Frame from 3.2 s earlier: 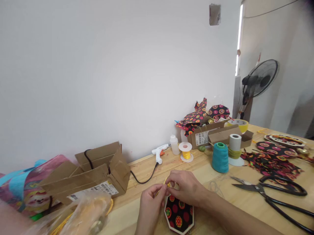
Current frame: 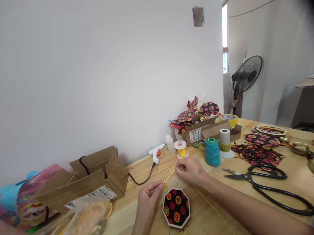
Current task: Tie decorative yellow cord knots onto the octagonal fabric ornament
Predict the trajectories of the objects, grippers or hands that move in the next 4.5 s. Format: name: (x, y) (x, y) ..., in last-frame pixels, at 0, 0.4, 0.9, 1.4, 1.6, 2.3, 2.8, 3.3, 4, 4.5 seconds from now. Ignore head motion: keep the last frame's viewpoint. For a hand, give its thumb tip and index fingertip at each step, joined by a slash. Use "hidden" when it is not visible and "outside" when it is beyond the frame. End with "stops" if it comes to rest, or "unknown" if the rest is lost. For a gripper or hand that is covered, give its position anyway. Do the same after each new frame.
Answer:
octagonal patterned fabric ornament: (177, 208) (176, 208) (177, 208) (177, 207) (176, 208) (177, 212) (179, 213) (179, 212) (179, 213) (181, 215)
right hand: (179, 168)/(177, 171) (179, 164)/(178, 168) (169, 182)/(168, 183) (170, 178)/(168, 182) (170, 181)/(166, 183) (170, 179)/(169, 181) (171, 178)/(171, 180) (171, 180)/(170, 183) (171, 176)/(171, 179) (169, 183)/(167, 183)

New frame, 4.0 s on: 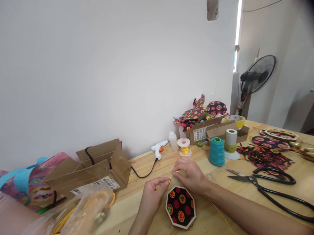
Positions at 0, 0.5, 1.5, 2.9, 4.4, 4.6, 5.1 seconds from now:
right hand: (174, 172)/(173, 175) (171, 179)/(170, 178) (174, 177)/(172, 180) (173, 177)/(173, 179) (173, 177)/(172, 182) (173, 177)/(172, 182) (174, 176)/(172, 180)

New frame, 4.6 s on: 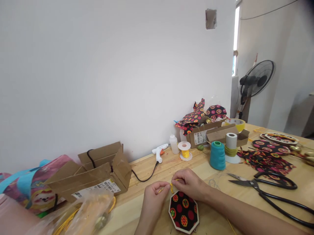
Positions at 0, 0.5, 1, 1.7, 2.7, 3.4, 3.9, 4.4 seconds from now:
knotted yellow cord: (171, 185) (171, 185) (172, 186) (171, 186) (171, 186) (172, 186) (172, 185) (168, 194)
left hand: (171, 186)/(172, 186) (172, 186)/(173, 185) (172, 186)/(175, 185) (170, 186)/(172, 187) (172, 185)/(173, 187) (173, 187)/(175, 184) (173, 186)/(174, 185) (167, 192)/(167, 193)

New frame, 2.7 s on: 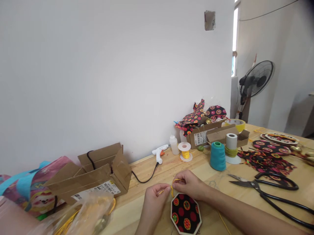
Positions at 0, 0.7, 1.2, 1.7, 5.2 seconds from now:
knotted yellow cord: (172, 187) (172, 187) (172, 187) (169, 196) hidden
left hand: (172, 187)/(173, 188) (174, 188)/(176, 185) (173, 187)/(174, 186) (167, 193)/(167, 195) unknown
right hand: (173, 184)/(174, 190) (175, 181)/(175, 188) (175, 178)/(175, 184) (173, 187)/(176, 193) unknown

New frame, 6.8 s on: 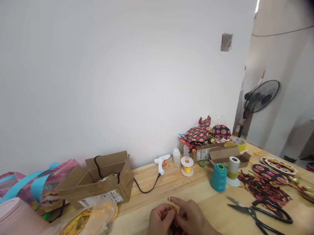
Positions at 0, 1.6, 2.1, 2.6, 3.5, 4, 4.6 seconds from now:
octagonal patterned fabric ornament: (176, 229) (181, 229) (180, 228) (179, 227) (178, 229) (177, 231) outside
knotted yellow cord: (171, 205) (175, 206) (176, 212) (176, 212) (175, 205) stops
left hand: (176, 208)/(177, 212) (177, 209)/(175, 198) (174, 207)/(171, 200) (174, 207)/(171, 200) (172, 207)/(173, 208) (174, 205)/(174, 208) (177, 207)/(178, 207)
right hand: (178, 214)/(169, 200) (177, 208)/(174, 213) unknown

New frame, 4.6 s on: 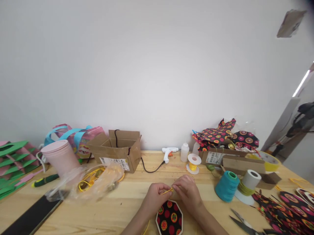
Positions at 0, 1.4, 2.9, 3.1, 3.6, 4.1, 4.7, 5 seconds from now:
octagonal patterned fabric ornament: (170, 219) (170, 214) (171, 206) (171, 208) stops
knotted yellow cord: (171, 191) (170, 189) (171, 184) stops
left hand: (173, 192)/(173, 192) (175, 187)/(174, 191) (171, 182)/(172, 189) (170, 184)/(171, 189) (172, 185)/(176, 187) (173, 183)/(175, 190) (173, 185)/(174, 185) (173, 185)/(173, 185)
right hand: (174, 186)/(174, 189) (171, 180)/(168, 184) (176, 181)/(175, 186) (176, 180)/(175, 185) (176, 181)/(175, 186) (176, 184)/(175, 190) (178, 180)/(177, 185) (177, 180)/(177, 185)

